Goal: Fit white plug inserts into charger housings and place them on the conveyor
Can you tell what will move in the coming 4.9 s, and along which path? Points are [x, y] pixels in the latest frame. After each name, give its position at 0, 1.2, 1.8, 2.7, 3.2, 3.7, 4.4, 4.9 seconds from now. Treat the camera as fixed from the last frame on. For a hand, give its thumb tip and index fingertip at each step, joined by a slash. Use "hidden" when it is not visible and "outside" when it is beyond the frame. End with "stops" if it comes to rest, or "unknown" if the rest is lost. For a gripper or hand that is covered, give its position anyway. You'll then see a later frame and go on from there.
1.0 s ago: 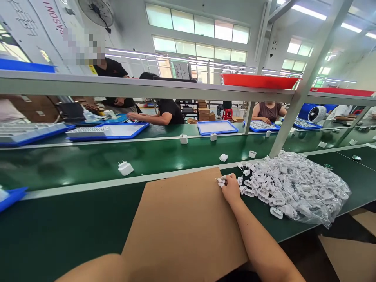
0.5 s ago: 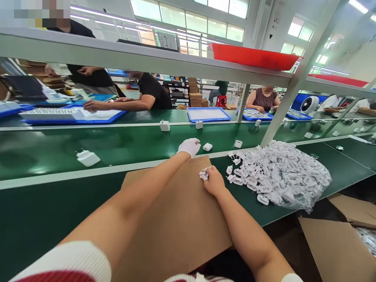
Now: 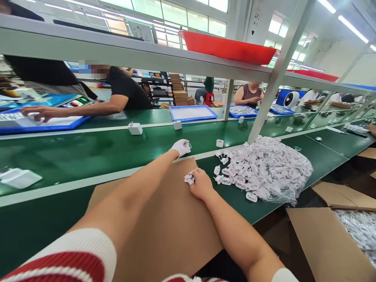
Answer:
white charger housing: [187, 146] [135, 199] [143, 198] [126, 163] [16, 190] stops
white plug insert: [189, 179] [135, 199] [149, 194] [122, 159] [96, 167] stops
white charger housing: [220, 143] [220, 143] [220, 143] [220, 143] [164, 153] [172, 181] [173, 181] [177, 179]
white plug insert: hidden hidden hidden [206, 170] [185, 180] [183, 174] [176, 178] [179, 177]
left hand: [193, 149]/[191, 142] [180, 190]/[177, 187] [181, 189]/[182, 185] [156, 155]/[144, 152] [183, 151]/[179, 147] [186, 181]/[188, 173] [190, 179]/[187, 179] [189, 179]/[188, 174]
right hand: [192, 182]/[189, 178] [175, 184]/[173, 184] [186, 186]/[182, 190] [213, 169]/[209, 164] [193, 177]/[189, 174] [189, 169]/[192, 164] [191, 175]/[183, 174] [196, 177]/[188, 178]

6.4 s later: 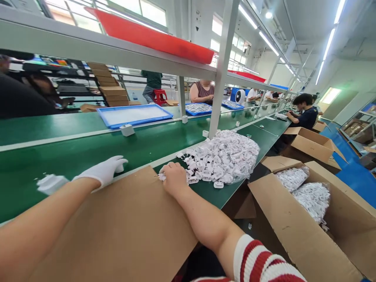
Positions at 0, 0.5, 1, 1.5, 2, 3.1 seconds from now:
white charger housing: [119, 166] [127, 195] [122, 197] [128, 197] [114, 184] [15, 202]
white plug insert: [162, 176] [148, 177] [135, 188] [138, 190] [119, 177] [9, 195]
left hand: [126, 172]/[125, 164] [140, 193]/[138, 194] [149, 190]/[143, 192] [149, 191]/[147, 188] [130, 181]/[126, 182] [135, 187]/[139, 199]
right hand: [166, 177]/[162, 174] [144, 176]/[150, 173] [143, 185]/[136, 185] [150, 186]/[141, 190] [159, 175]/[161, 165] [183, 171]/[177, 166]

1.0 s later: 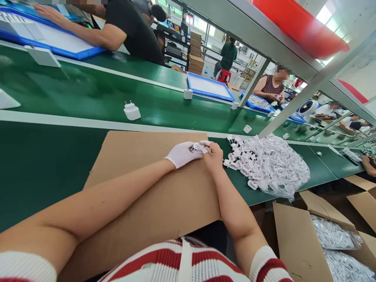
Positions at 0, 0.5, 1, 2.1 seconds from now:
white charger housing: [195, 150] [195, 151] [190, 137] [145, 117]
white plug insert: [201, 148] [201, 150] [191, 132] [145, 111]
left hand: [203, 154]/[197, 152] [201, 154]/[200, 151] [193, 139]/[189, 138] [196, 146]/[193, 156]
right hand: [202, 148]/[199, 145] [205, 152]/[199, 151] [212, 146]/[216, 139] [228, 154]/[225, 147]

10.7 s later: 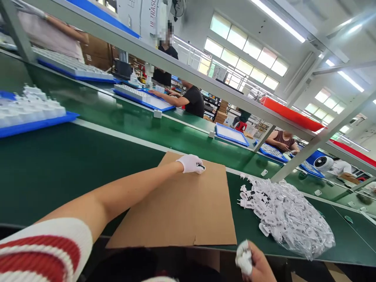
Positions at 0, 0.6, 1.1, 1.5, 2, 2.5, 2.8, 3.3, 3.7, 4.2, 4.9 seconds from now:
white charger housing: [200, 167] [201, 171] [210, 177] [209, 174] [208, 173] [214, 165] [206, 150] [201, 149] stops
white plug insert: hidden [218, 179] [221, 175] [216, 170] [213, 171] [216, 164] [207, 148] [202, 146] stops
white charger housing: hidden hidden [182, 169] [182, 169] [182, 169] [182, 169] [182, 169] [185, 170] [202, 172] [205, 178] [206, 177]
white plug insert: hidden hidden hidden hidden hidden hidden hidden hidden hidden [230, 182] [219, 177]
left hand: [202, 171]/[201, 170] [204, 176]/[199, 174] [210, 187]/[210, 181] [210, 186]/[210, 182] [212, 184]/[210, 182] [211, 173]/[205, 174] [205, 153]/[201, 154] [186, 171]/[192, 161] [204, 178]/[205, 173] [206, 186]/[208, 176] [206, 180]/[209, 178]

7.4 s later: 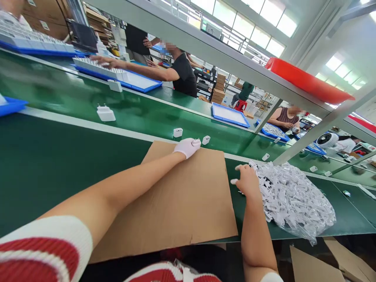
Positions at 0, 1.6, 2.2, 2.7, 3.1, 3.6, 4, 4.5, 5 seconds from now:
white charger housing: [196, 144] [138, 127] stops
white plug insert: [197, 141] [136, 125] stops
white charger housing: [177, 132] hidden [202, 170] [201, 179] [198, 176] [193, 174] [197, 177] [194, 143] [193, 138]
white charger housing: [206, 140] hidden [205, 167] stops
white plug insert: hidden [240, 168] [227, 175] [217, 175] [207, 171] [196, 174] [200, 176] [195, 140] [194, 135]
white plug insert: hidden hidden hidden hidden hidden hidden hidden [237, 181] [230, 168]
right hand: [233, 180]/[234, 170] [232, 167]/[234, 162] [220, 173]/[218, 168] [214, 174]/[216, 169] [209, 172]/[208, 165] [206, 177]/[201, 176] [207, 182]/[202, 179] [242, 183]/[239, 177] [230, 168]/[231, 161]

